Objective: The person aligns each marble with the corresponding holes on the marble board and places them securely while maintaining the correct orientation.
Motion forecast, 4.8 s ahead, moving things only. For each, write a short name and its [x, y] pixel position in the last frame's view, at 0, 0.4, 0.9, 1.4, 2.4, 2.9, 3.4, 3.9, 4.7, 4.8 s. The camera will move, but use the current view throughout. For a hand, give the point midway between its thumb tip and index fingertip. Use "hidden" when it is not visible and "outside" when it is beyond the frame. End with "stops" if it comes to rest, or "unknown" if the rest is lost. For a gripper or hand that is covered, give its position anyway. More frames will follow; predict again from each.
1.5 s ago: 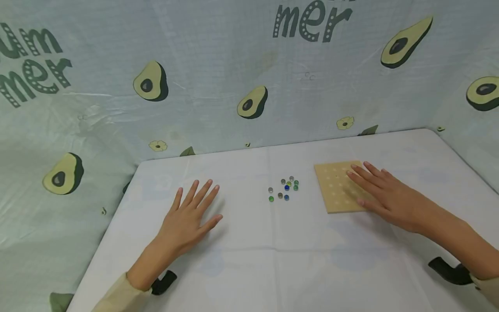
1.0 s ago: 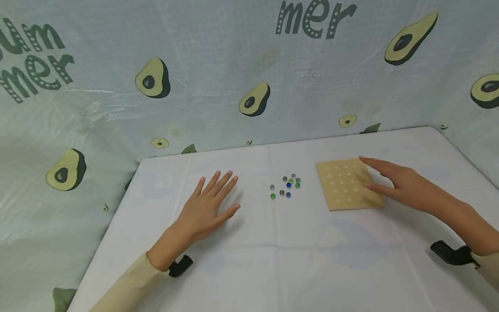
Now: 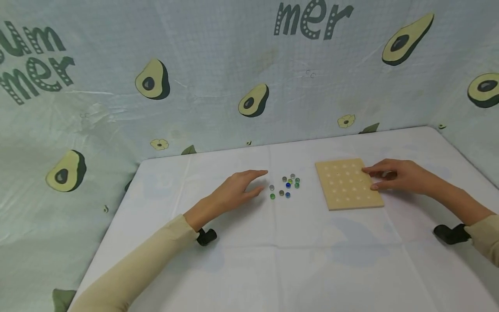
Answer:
clear gray glass marble: [271, 187] [271, 187] [271, 187] [271, 187] [272, 186] [279, 174] [288, 173] [301, 168] [321, 163] [322, 163]
left hand: [262, 180] [262, 179] [264, 186] [267, 187] [269, 186] [276, 177] [284, 174] [298, 170] [319, 163] [320, 162]

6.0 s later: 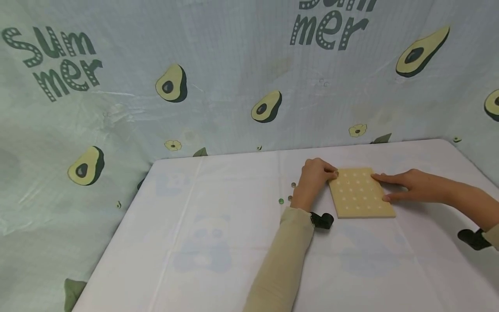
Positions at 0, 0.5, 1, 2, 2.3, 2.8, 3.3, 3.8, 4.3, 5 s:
green glass marble: [281, 201] [281, 201] [281, 201] [281, 201] [281, 201] [281, 201] [281, 201] [282, 203] [282, 200] [287, 184]
left hand: [334, 172] [334, 173] [314, 165] [273, 195] [274, 200] [275, 199] [277, 201] [281, 203] [279, 199] [284, 184]

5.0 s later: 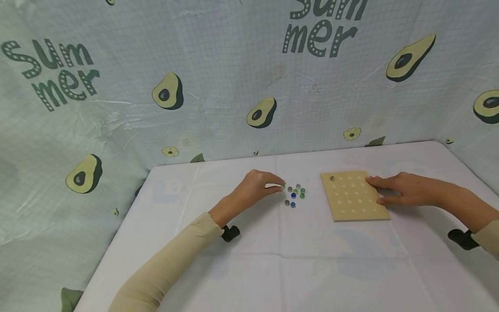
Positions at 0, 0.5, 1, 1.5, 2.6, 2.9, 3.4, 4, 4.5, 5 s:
green glass marble: [283, 187] [292, 184] [302, 182] [314, 178] [337, 167] [335, 167] [335, 172] [342, 174] stops
left hand: [280, 188] [288, 185] [298, 182] [311, 179] [334, 167] [333, 167] [332, 172] [339, 173] [340, 175] [336, 172]

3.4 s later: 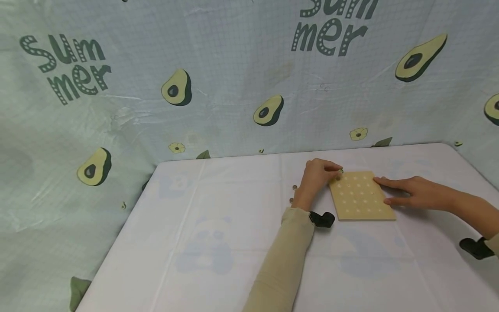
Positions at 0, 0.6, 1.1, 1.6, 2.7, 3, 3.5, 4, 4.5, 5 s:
left hand: [338, 171] [345, 173] [346, 175] [342, 171] [290, 188] stops

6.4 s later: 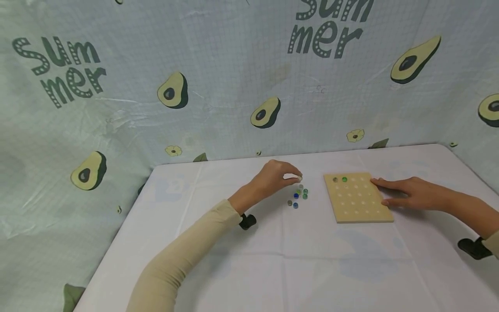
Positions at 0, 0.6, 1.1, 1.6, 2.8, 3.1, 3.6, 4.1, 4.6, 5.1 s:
dark gray glass marble: [300, 179] [309, 183] [314, 182] [322, 184] [334, 183] [336, 183] [336, 184] [343, 181] [351, 177] [359, 173]
left hand: [297, 179] [307, 183] [311, 182] [319, 185] [331, 183] [333, 184] [333, 185] [340, 181] [349, 178] [356, 174]

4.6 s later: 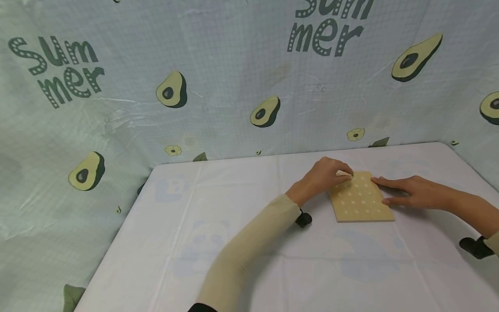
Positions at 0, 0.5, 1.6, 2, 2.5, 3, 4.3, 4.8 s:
left hand: [349, 177] [356, 173] [353, 177] [352, 176] [330, 160] [284, 181] [288, 204] [289, 205]

